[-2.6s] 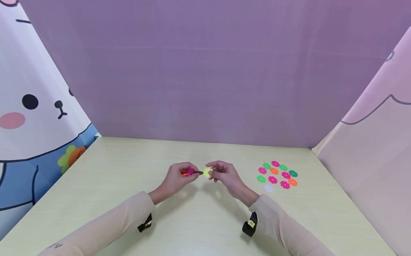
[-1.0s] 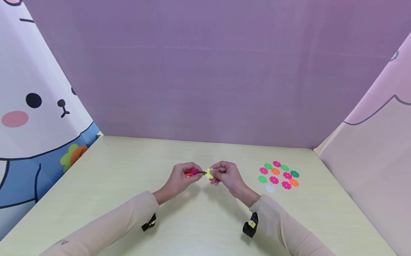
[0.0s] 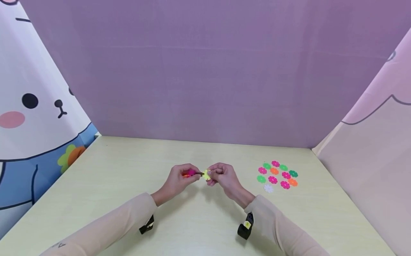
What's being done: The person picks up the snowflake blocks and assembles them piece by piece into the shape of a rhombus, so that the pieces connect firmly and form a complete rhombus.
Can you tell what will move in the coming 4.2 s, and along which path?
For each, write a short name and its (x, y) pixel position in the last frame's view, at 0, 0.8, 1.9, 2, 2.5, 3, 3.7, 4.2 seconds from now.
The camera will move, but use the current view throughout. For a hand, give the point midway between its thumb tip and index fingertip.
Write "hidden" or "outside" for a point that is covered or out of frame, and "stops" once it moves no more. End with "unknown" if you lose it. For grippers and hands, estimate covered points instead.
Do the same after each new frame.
right hand: (206, 173) (206, 172) (223, 172) (227, 172) (250, 173) (258, 178) (260, 180) (259, 176)

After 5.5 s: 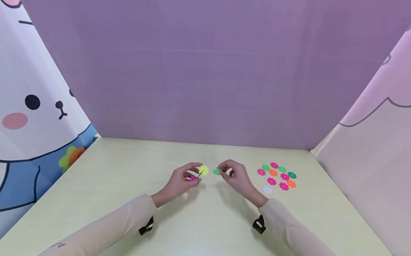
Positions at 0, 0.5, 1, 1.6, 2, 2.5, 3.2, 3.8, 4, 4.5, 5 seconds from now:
chain of linked snowflake blocks: (193, 178) (193, 179) (194, 181) (194, 182) (194, 183) (194, 183) (194, 183) (193, 185) stops
light green snowflake block: (217, 171) (213, 171) (211, 172) (211, 173) (210, 174) (210, 174) (210, 173) (207, 171) (206, 171) (203, 169) (204, 169)
right hand: (217, 172) (213, 172) (211, 173) (211, 174) (211, 175) (210, 175) (214, 172) (241, 179) (252, 182) (264, 189) (266, 190)

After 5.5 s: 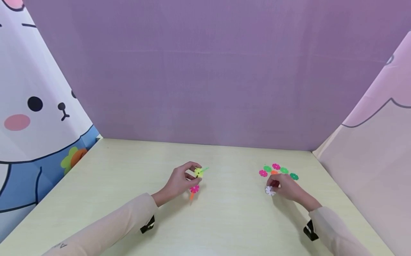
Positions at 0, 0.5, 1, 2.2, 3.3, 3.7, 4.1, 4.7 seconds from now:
white snowflake block: (270, 191) (261, 180) (243, 172) (217, 167) (214, 168) stops
right hand: (269, 189) (260, 178) (242, 170) (217, 164) (214, 165) stops

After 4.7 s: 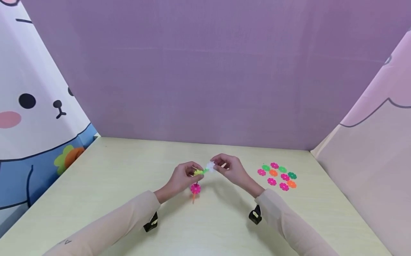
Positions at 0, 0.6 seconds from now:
right hand: (212, 165) (241, 170)

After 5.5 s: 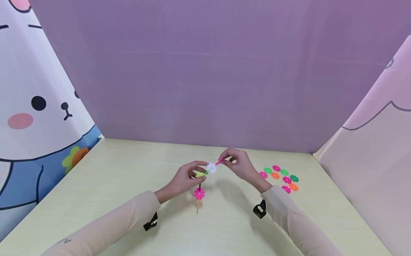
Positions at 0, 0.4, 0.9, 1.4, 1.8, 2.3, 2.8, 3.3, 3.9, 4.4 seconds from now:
chain of linked snowflake blocks: (200, 193) (199, 194) (195, 193) (191, 193) (190, 193) (190, 193) (191, 195) stops
yellow snowflake block: (200, 175) (200, 175) (198, 175) (194, 175) (194, 175) (194, 175) (196, 177) (194, 178) (192, 179) (191, 178)
light green snowflake block: (207, 173) (206, 173) (205, 172) (202, 173) (202, 172) (203, 172) (203, 175) (200, 175) stops
white snowflake block: (212, 168) (212, 168) (210, 169) (208, 170) (208, 170) (208, 170) (208, 171) (206, 172) (202, 171) (202, 170)
pink snowflake block: (219, 162) (219, 162) (216, 164) (214, 165) (214, 166) (214, 167) (214, 168) (212, 167) (207, 165) (207, 165)
right hand: (219, 161) (218, 161) (216, 163) (214, 165) (214, 165) (214, 166) (213, 167) (225, 166) (257, 173) (261, 177)

